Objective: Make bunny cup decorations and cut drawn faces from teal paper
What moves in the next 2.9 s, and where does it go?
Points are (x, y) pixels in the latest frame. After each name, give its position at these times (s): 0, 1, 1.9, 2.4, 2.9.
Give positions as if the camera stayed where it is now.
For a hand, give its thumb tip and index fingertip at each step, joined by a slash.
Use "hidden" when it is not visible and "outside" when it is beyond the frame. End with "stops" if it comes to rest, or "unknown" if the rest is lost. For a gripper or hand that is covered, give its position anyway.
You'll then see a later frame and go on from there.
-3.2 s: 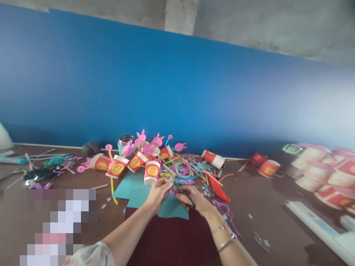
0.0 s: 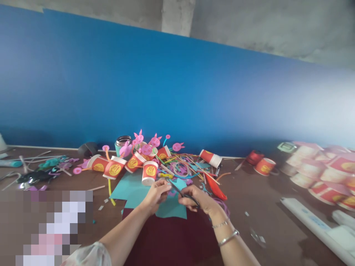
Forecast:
teal paper piece with drawn faces: (175, 186) (172, 184) (173, 178) (168, 179) (168, 180)
left hand: (173, 186)/(166, 189) (165, 187)/(162, 184) (170, 180)/(169, 182) (164, 176)/(163, 180) (164, 177)/(163, 180)
right hand: (180, 202)/(181, 203) (184, 190)/(179, 182) (172, 190)/(173, 187) (173, 197)/(173, 194) (173, 198)/(175, 198)

